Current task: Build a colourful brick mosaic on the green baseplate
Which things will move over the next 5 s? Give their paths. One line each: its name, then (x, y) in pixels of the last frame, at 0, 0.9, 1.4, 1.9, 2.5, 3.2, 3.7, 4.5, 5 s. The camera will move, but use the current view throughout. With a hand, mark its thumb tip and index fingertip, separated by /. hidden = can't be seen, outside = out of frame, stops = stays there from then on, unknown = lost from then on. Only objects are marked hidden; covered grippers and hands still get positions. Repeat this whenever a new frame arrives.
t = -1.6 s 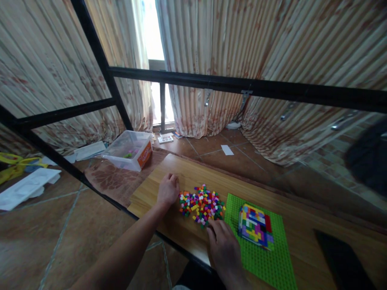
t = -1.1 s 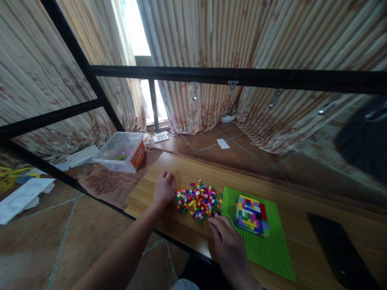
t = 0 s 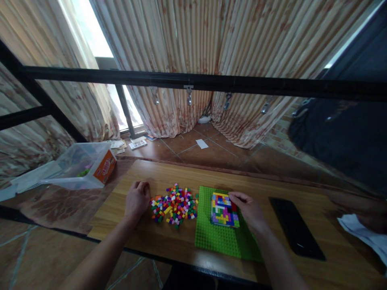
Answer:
small toy brick: hidden hidden hidden (193, 195) (241, 199) (231, 197) hidden hidden hidden
right hand: (229, 195)/(228, 195) (231, 195)/(229, 193) (201, 195)/(196, 198) (197, 193)/(195, 198) (241, 199)/(240, 199) (231, 199)/(231, 195) (231, 200)/(230, 197) (183, 216)/(181, 215) (173, 199)/(173, 200)

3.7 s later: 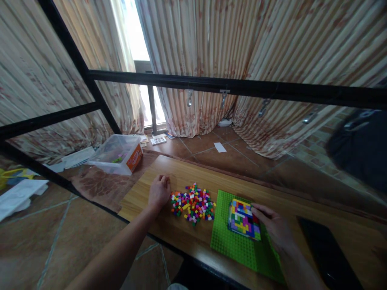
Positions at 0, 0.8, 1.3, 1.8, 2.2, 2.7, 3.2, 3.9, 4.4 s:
small white toy brick: hidden hidden hidden (197, 202) (198, 203) (220, 210) (254, 213) (247, 207) hidden
right hand: (252, 209)/(251, 206) (203, 214)/(199, 212) (192, 196)/(191, 197) (198, 203)/(196, 204) (199, 204)/(196, 204) (221, 213)/(219, 209) (257, 215)/(253, 213) (249, 209)/(247, 208) (252, 208)/(257, 206)

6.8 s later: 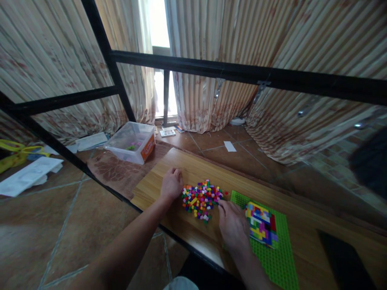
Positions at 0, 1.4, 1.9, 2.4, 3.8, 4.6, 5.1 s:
small toy brick: hidden hidden hidden (218, 201) (264, 212) hidden hidden
right hand: (221, 206)/(217, 204) (225, 200)/(219, 197) (225, 193)/(218, 190) (222, 205)/(215, 202) (268, 212)/(265, 213) (272, 210)/(271, 206) (268, 210)/(262, 208)

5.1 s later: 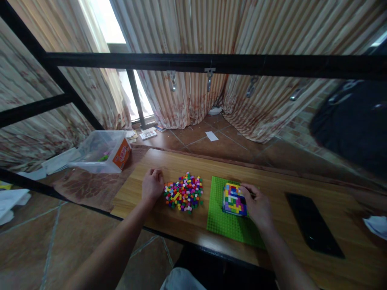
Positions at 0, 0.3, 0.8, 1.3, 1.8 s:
small green toy brick: hidden hidden (200, 205) (199, 203) (220, 205)
right hand: (242, 187)/(239, 187) (243, 188)/(241, 187) (204, 205)/(201, 206) (201, 205)/(199, 207) (222, 207)/(219, 206)

